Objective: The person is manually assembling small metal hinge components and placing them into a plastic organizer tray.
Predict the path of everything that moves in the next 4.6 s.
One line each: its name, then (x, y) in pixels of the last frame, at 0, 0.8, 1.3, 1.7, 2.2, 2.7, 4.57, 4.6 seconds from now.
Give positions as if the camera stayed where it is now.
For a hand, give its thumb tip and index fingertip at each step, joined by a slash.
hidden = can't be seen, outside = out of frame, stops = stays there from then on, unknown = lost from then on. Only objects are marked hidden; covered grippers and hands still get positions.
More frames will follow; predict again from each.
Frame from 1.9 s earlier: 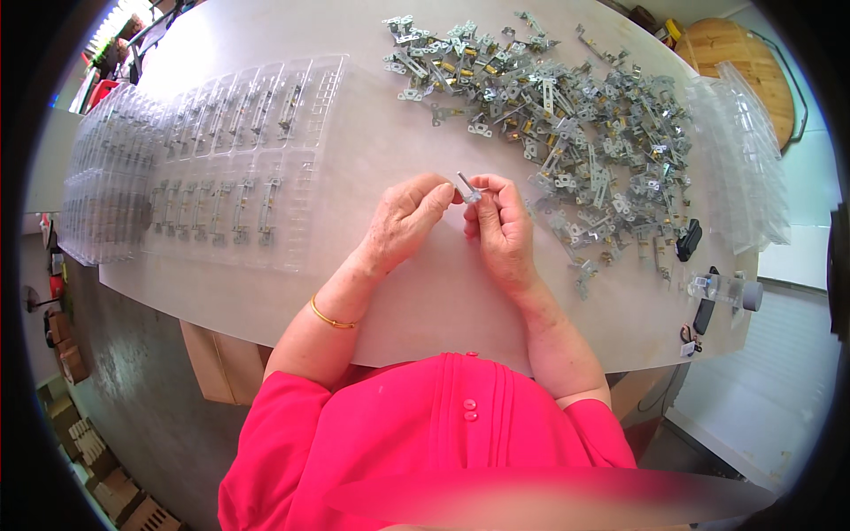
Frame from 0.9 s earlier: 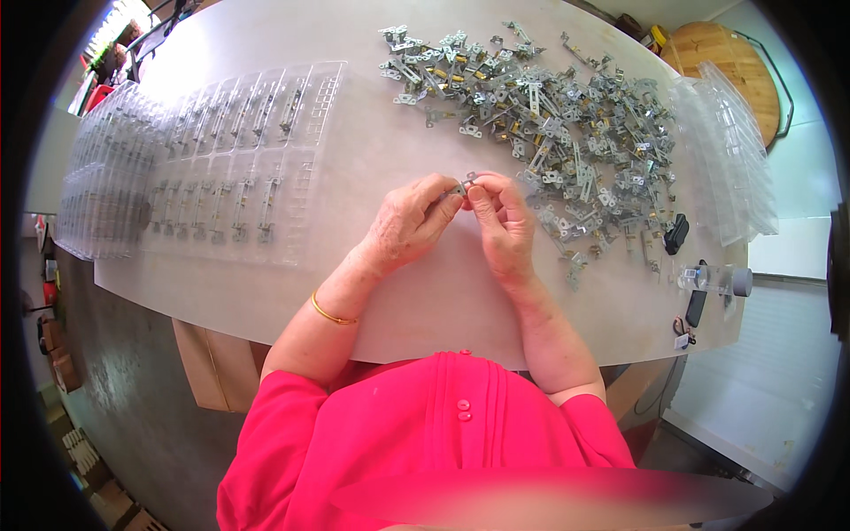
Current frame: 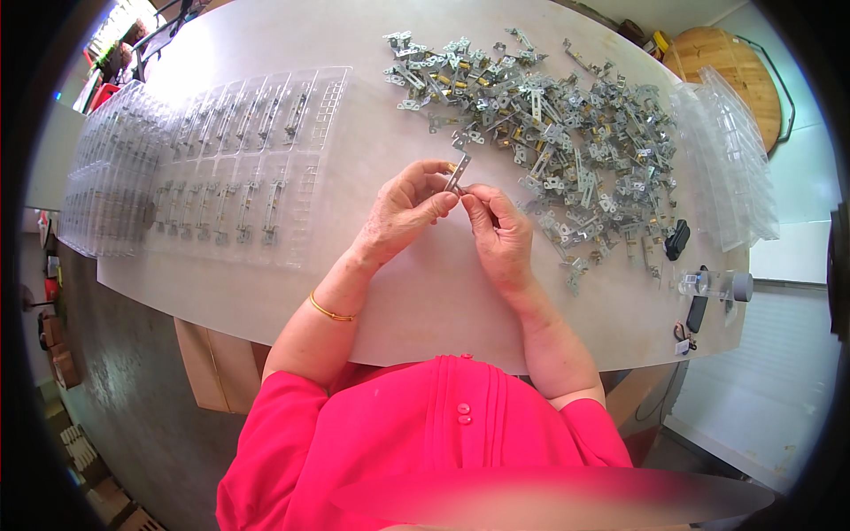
silver metal hinge bracket: (456, 177) (460, 179) (444, 171) (466, 185) (465, 184) (463, 190) (298, 208) (299, 209)
thin metal pin: (461, 191) (458, 194) (461, 189) (484, 187) (494, 180) (497, 175) (465, 190) (465, 190)
left hand: (454, 196)/(452, 169) (456, 206)/(454, 174) (447, 185)/(444, 166) (456, 196)/(462, 194) (457, 196)/(458, 198) (455, 199)/(453, 187) (301, 211)/(290, 212) (301, 211)/(290, 213)
right hand: (466, 201)/(467, 194) (463, 205)/(463, 200) (467, 203)/(466, 199) (487, 197)/(481, 189) (497, 191)/(485, 183) (500, 186)/(490, 177) (468, 201)/(459, 192) (468, 201)/(459, 193)

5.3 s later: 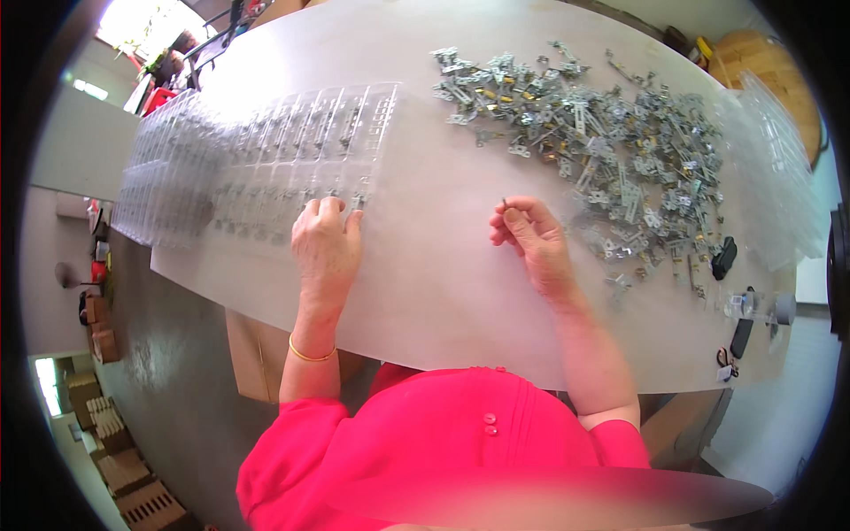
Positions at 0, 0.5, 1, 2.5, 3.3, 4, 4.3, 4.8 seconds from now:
silver metal hinge bracket: (490, 137) (490, 137) (490, 137) hidden hidden (510, 160) (484, 186) (500, 208)
thin metal pin: (506, 203) (498, 206) (494, 205) (498, 209) (494, 211) (505, 207) (518, 200) (528, 189)
left hand: (358, 214)/(345, 213) (454, 174)/(446, 171) (477, 131)/(460, 128) (527, 142)/(523, 140) (520, 141)/(517, 143) (497, 163)/(498, 161) (471, 191)/(474, 192) (477, 227)/(474, 224)
right hand: (509, 212)/(500, 207) (505, 213)/(494, 209) (503, 213)/(491, 209) (507, 216)/(497, 216) (503, 219)/(492, 218) (511, 215)/(500, 212) (521, 208)/(511, 202) (530, 200)/(523, 194)

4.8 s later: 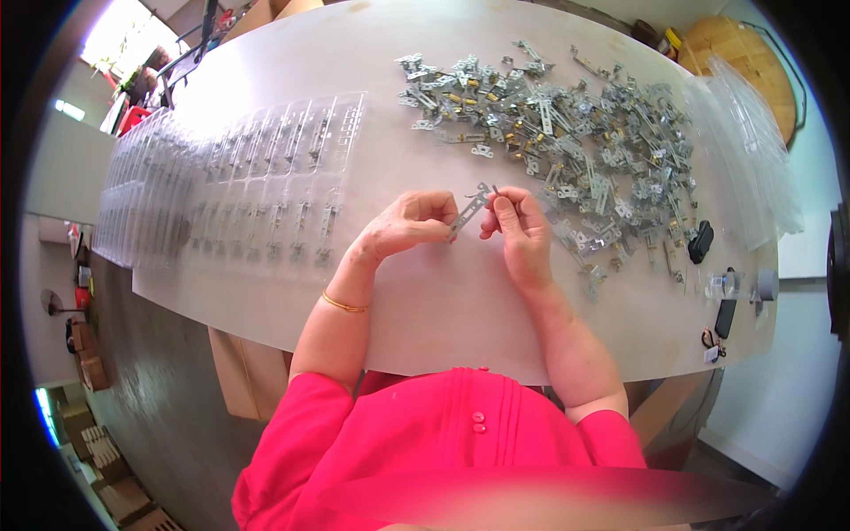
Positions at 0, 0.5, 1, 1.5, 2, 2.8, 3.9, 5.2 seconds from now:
silver metal hinge bracket: (469, 211) (476, 202) (477, 197) (469, 179) (467, 178) (462, 185) (470, 196) (463, 185)
thin metal pin: (495, 190) (492, 195) (502, 192) (506, 194) (489, 191) (480, 190) (503, 173) (472, 188)
left hand: (447, 231)/(444, 228) (473, 215)/(460, 205) (480, 201)/(464, 195) (469, 174)/(465, 181) (454, 174)/(457, 181) (454, 181)/(453, 183) (466, 200)/(466, 199) (449, 186)/(450, 185)
right hand: (499, 200)/(491, 196) (495, 201)/(490, 198) (503, 201)/(498, 195) (505, 205)/(500, 199) (493, 205)/(488, 197) (485, 201)/(482, 194) (497, 185)/(494, 185) (480, 183)/(471, 187)

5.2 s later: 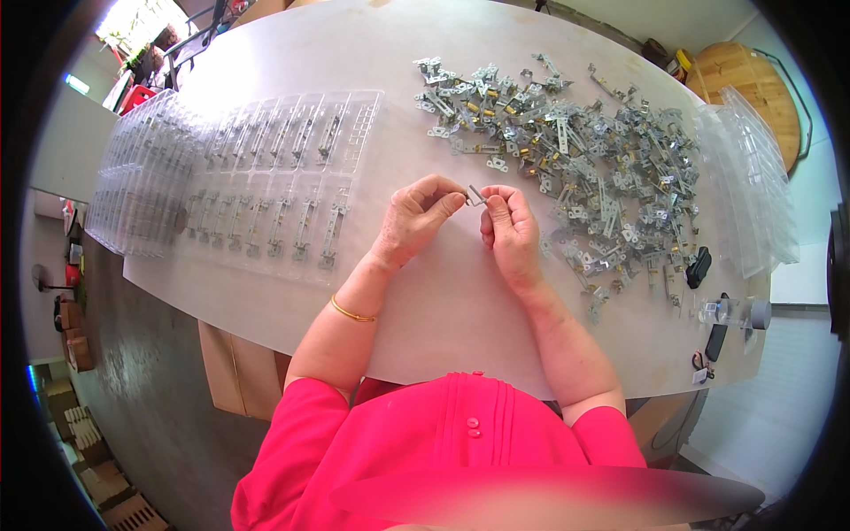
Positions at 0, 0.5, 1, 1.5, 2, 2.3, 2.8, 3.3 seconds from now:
silver metal hinge bracket: (474, 196) (477, 219) (470, 200) (462, 195) (438, 196) (454, 186) (460, 191) (465, 198)
thin metal pin: (483, 200) (481, 200) (484, 199) (501, 188) (485, 194) (469, 197) stops
left hand: (461, 196)/(461, 196) (467, 216)/(467, 213) (458, 191)/(459, 199) (442, 184)/(461, 175) (439, 178)/(458, 177) (449, 185)/(463, 190) (453, 191)/(457, 190) (462, 203)/(460, 199)
right hand: (492, 196)/(482, 198) (487, 199)/(480, 210) (487, 206)/(486, 204) (506, 194)/(496, 192) (484, 201)/(478, 200) (474, 206)/(470, 207) stops

